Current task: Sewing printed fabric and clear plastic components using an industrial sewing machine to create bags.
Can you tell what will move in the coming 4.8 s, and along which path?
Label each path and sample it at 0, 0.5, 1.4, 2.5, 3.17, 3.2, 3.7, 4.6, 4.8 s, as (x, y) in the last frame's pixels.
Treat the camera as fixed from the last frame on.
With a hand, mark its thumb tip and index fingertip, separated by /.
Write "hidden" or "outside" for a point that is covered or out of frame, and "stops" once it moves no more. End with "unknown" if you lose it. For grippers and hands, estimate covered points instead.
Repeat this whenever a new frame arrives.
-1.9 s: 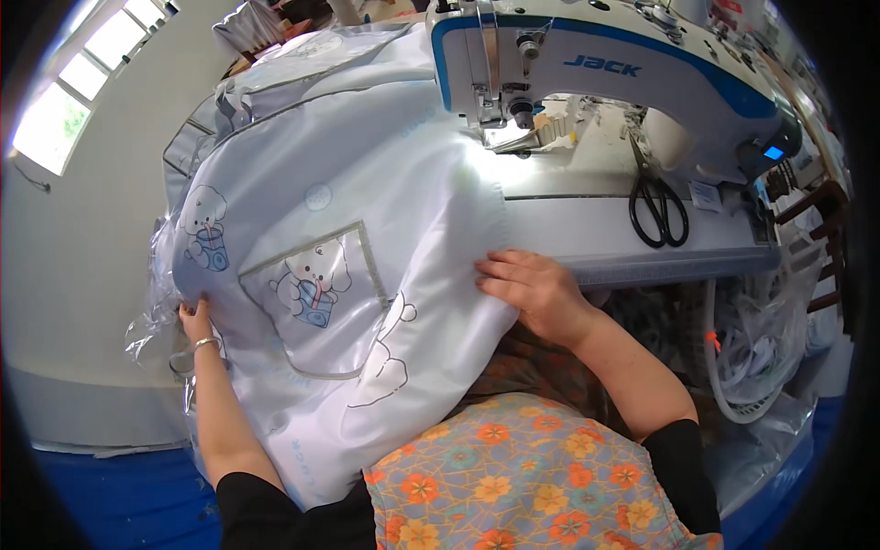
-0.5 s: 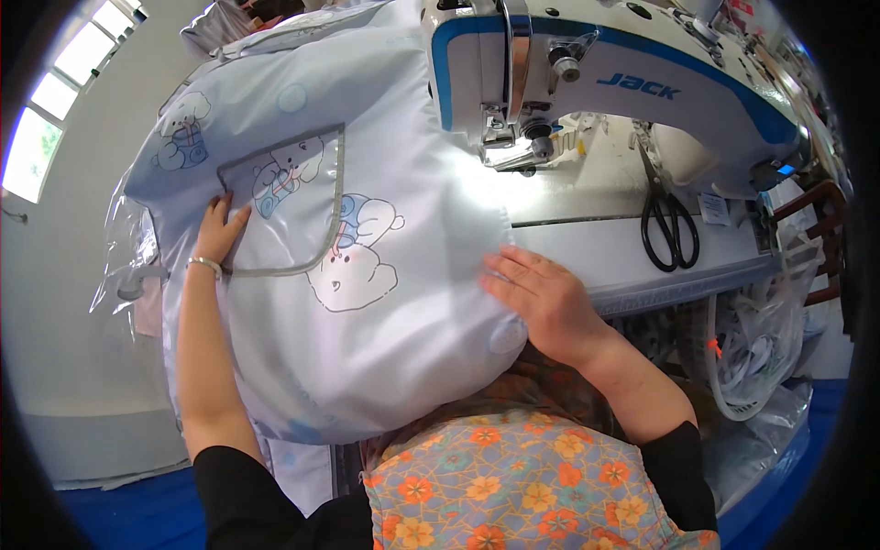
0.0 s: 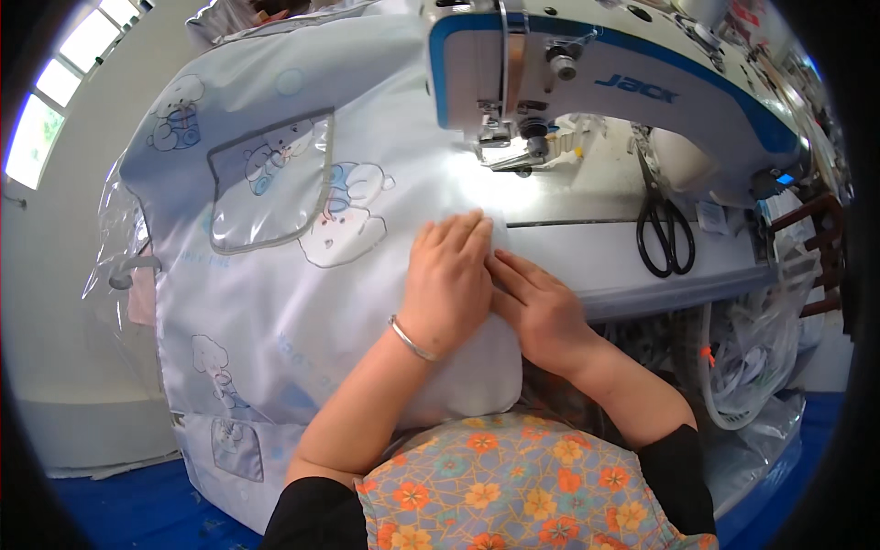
pale blue puppy-print fabric panel with clear pocket: (327, 234) (337, 227) (328, 226) (325, 224) (333, 229) (339, 229) (331, 257) stops
short grey strap with black buckle: hidden hidden hidden (711, 348) (738, 361) (740, 357) (548, 332) (510, 315) (510, 325)
left hand: (471, 263)/(479, 221) (425, 241)/(449, 214) (413, 234)/(429, 207) (410, 236)/(424, 208) (430, 240)/(446, 209) (443, 251)/(462, 218) (509, 324)/(513, 312) (487, 314)/(498, 310) (498, 318)/(507, 312)
right hand: (497, 305)/(477, 282) (722, 342)/(721, 336) (705, 352)/(702, 348) (701, 353)/(708, 341) (737, 352)/(739, 344) (737, 352)/(739, 342) (565, 343)/(565, 327) (534, 311)/(538, 307) (531, 298)/(537, 297)

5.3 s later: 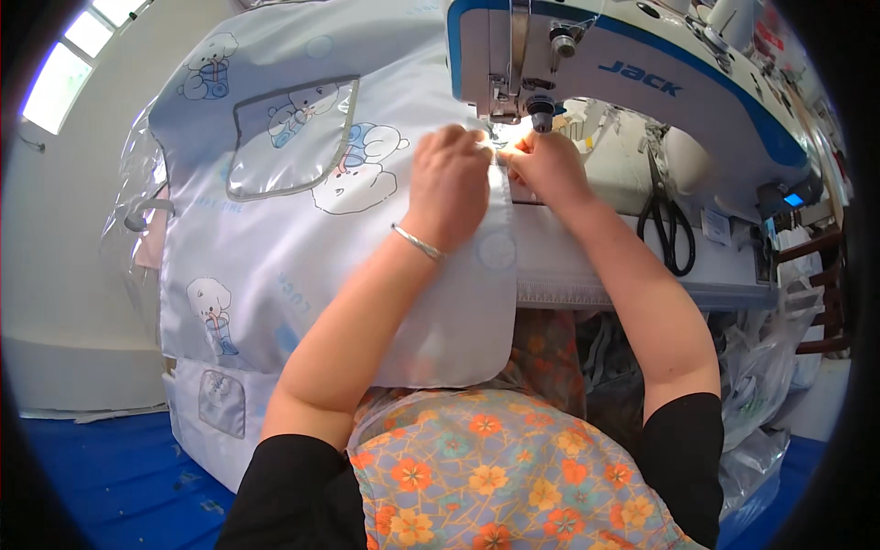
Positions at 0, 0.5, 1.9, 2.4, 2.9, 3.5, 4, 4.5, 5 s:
pale blue puppy-print fabric panel with clear pocket: (341, 206) (342, 206) (348, 186) (344, 186) (343, 196) (343, 199) (347, 182) (343, 189) (309, 226)
short grey strap with black buckle: (495, 146) (451, 145) (486, 135) (482, 135) (452, 126) (452, 126) (452, 126) (452, 126) (404, 126)
small white printed label: hidden hidden (707, 227) (707, 224) (490, 169) (493, 164) (490, 166) hidden hidden
left hand: (487, 163)/(484, 156) (494, 213)/(495, 164) (476, 201)/(484, 160) (477, 197)/(483, 158) (472, 176)/(474, 162) (490, 210)/(493, 175) (481, 196)/(485, 162) (393, 349)/(406, 317) (467, 158)/(475, 132)
right hand: (500, 156)/(515, 166) (508, 169)/(505, 163) (715, 230)/(718, 227) (713, 230)/(713, 225) (504, 175)/(497, 167) (518, 199)/(500, 173) (514, 209)/(495, 179) (519, 203)/(500, 178) (533, 197)/(508, 181)

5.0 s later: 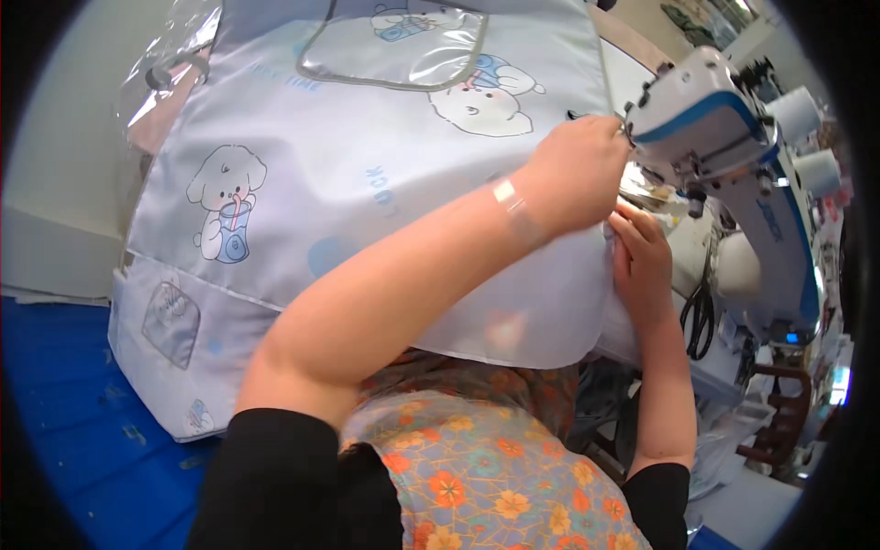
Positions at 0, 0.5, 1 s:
left hand: (597, 175)/(609, 156) (583, 134)/(588, 135) (573, 122)/(580, 125)

